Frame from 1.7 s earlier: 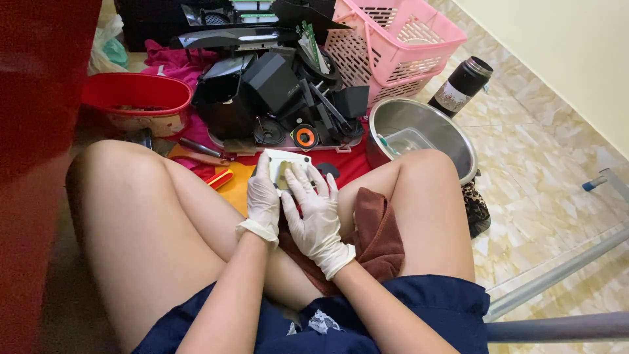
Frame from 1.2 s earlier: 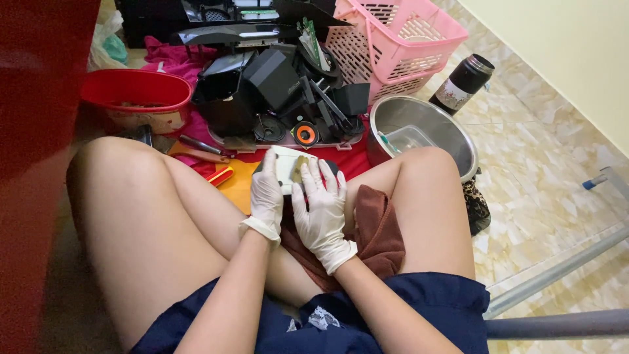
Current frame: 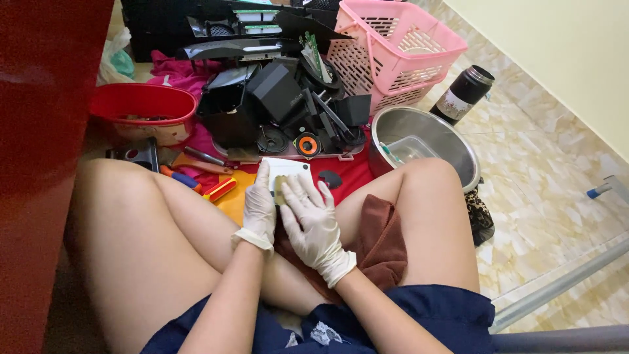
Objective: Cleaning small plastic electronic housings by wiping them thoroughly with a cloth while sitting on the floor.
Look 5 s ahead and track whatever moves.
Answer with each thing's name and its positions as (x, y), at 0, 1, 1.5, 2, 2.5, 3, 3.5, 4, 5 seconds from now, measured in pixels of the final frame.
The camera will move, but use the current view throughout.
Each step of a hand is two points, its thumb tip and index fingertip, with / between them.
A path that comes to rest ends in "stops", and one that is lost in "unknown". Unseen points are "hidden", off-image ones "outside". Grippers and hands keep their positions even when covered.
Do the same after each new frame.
small olive-yellow scrubbing pad: (282, 186) (295, 171) (282, 188) (292, 187) (289, 171) (287, 189) (302, 173) (306, 176) (308, 163)
left hand: (262, 166)/(272, 178) (283, 162)/(299, 175) (255, 160)/(280, 173) (261, 160)/(278, 172) (272, 169)/(281, 165) (262, 162)/(284, 174) (288, 167)/(288, 175) (276, 164)/(278, 171) (315, 175)/(310, 198)
right hand: (279, 210)/(281, 182) (285, 205)/(292, 173) (282, 205)/(281, 185) (294, 195)/(290, 184) (288, 198)/(287, 172) (291, 199)/(287, 186) (299, 191)/(305, 167) (297, 189)/(309, 173) (305, 183)/(307, 161)

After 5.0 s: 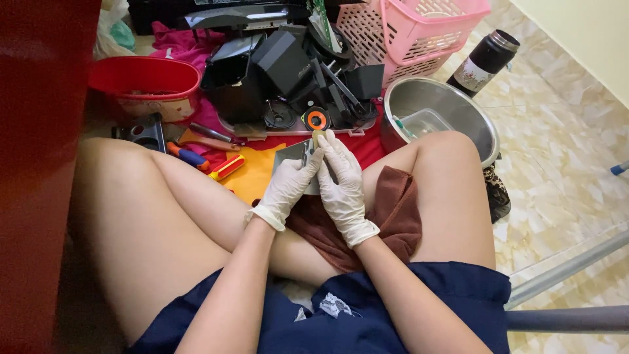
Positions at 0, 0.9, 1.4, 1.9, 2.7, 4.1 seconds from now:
light grey plastic speaker housing: (299, 166) (306, 159) (307, 165) (311, 163) (305, 173) (308, 148)
small olive-yellow scrubbing pad: (318, 139) (315, 141) (305, 144) (322, 133) hidden hidden
left hand: (326, 152)/(321, 177) (307, 159)/(299, 140) (306, 156)/(302, 140) (309, 160)/(304, 141) (302, 142)/(300, 152) (303, 143)/(301, 147)
right hand: (316, 160)/(318, 136) (315, 157)/(313, 137) (309, 159)/(301, 142) (324, 146)/(319, 127) (313, 160)/(315, 140) (319, 161)/(320, 150)

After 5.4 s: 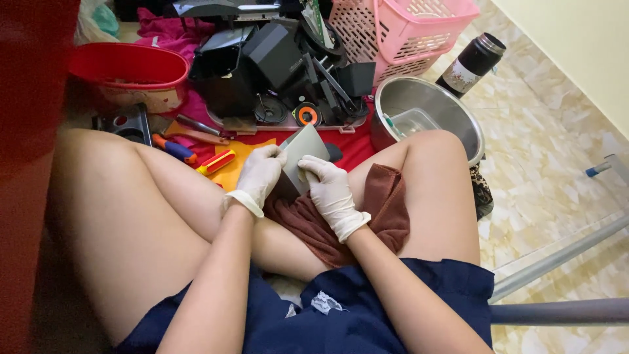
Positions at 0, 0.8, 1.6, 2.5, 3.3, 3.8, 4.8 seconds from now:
small olive-yellow scrubbing pad: hidden (313, 147) (302, 175) (300, 173) (303, 156) (300, 153) (292, 148)
left hand: (285, 153)/(287, 161) (281, 152)/(283, 159) (279, 154)/(281, 159) (278, 152)/(280, 159) (280, 155)/(276, 161) (273, 156)/(272, 164) (272, 155)/(265, 163)
right hand: (302, 171)/(296, 164) (315, 149)/(319, 140) (303, 177)/(305, 167) (302, 172)/(305, 161) (301, 158)/(306, 150) (280, 169)/(277, 143) (287, 157)/(287, 157)

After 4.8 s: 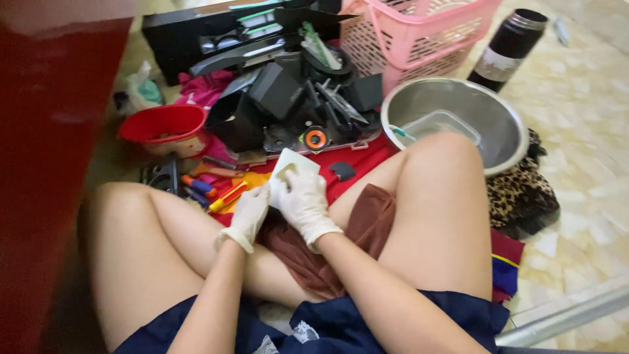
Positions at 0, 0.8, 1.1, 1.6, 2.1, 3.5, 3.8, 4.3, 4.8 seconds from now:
small olive-yellow scrubbing pad: (286, 174) (277, 180) (280, 179) (284, 177) (286, 180) (281, 185) (277, 183) (278, 180) (280, 175)
right hand: (281, 185)/(283, 184) (277, 186)/(277, 180) (275, 186)/(285, 184) (281, 184)/(291, 182) (284, 182)/(289, 183) (276, 197)/(284, 192) (270, 199)/(276, 189) stops

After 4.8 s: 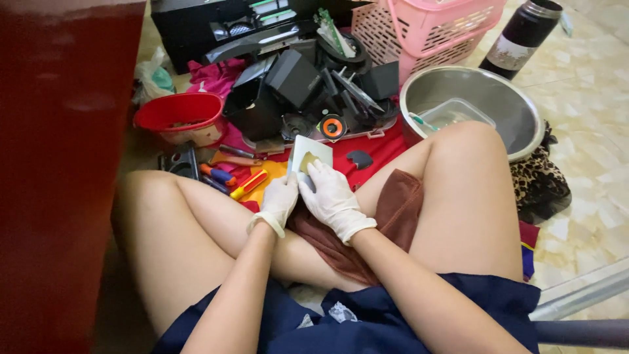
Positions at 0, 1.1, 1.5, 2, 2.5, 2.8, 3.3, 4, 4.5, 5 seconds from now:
small olive-yellow scrubbing pad: (309, 163) (314, 160) (322, 160) (316, 158) (317, 157) (320, 157) (316, 160) stops
right hand: (297, 184)/(308, 164) (302, 174)/(308, 167) (307, 173)/(319, 164) (304, 175)/(314, 160) (306, 173)/(307, 159) (304, 172)/(308, 159) (304, 168)/(305, 165) (302, 172)/(303, 168) (300, 173)/(304, 167) (298, 175)/(304, 171)

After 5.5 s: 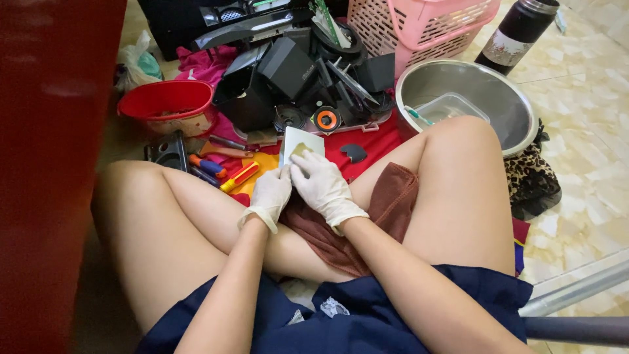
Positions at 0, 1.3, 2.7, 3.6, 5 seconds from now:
small olive-yellow scrubbing pad: (301, 152) (307, 154) (311, 152) (308, 148) (326, 158)
right hand: (289, 167)/(290, 158) (294, 169)/(298, 165) (292, 167)/(303, 155) (293, 165)/(299, 152) (296, 163)/(313, 169)

